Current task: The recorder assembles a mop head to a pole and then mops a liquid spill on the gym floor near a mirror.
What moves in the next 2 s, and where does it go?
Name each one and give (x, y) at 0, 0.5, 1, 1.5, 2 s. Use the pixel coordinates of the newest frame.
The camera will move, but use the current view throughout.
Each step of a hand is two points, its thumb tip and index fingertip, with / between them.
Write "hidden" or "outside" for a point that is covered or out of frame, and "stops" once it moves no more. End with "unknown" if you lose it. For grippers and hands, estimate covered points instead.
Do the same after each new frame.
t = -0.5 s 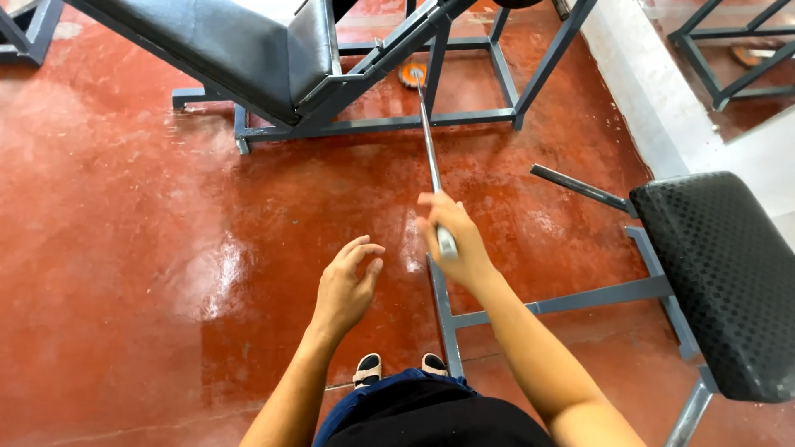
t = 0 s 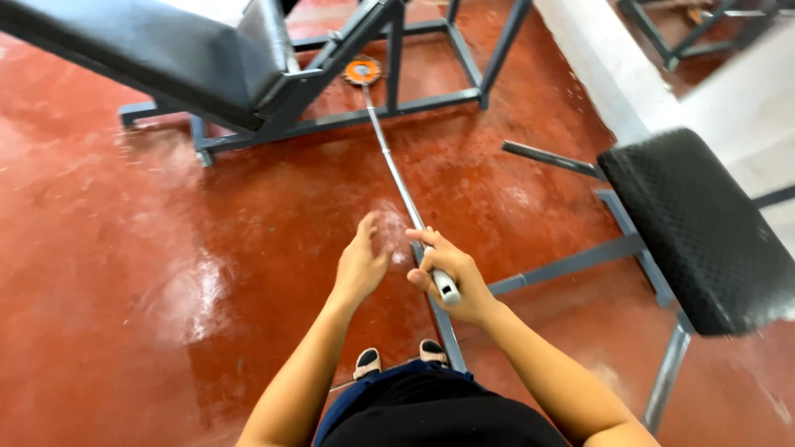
mop with silver pole and round orange head: (395, 174) (426, 203) (526, 382) outside (533, 313)
left hand: (391, 250)/(377, 214) (458, 224)/(445, 201) (544, 355)/(534, 334) outside (545, 307)/(539, 282)
right hand: (406, 272)/(423, 277) (473, 384)/(481, 386) outside outside outside

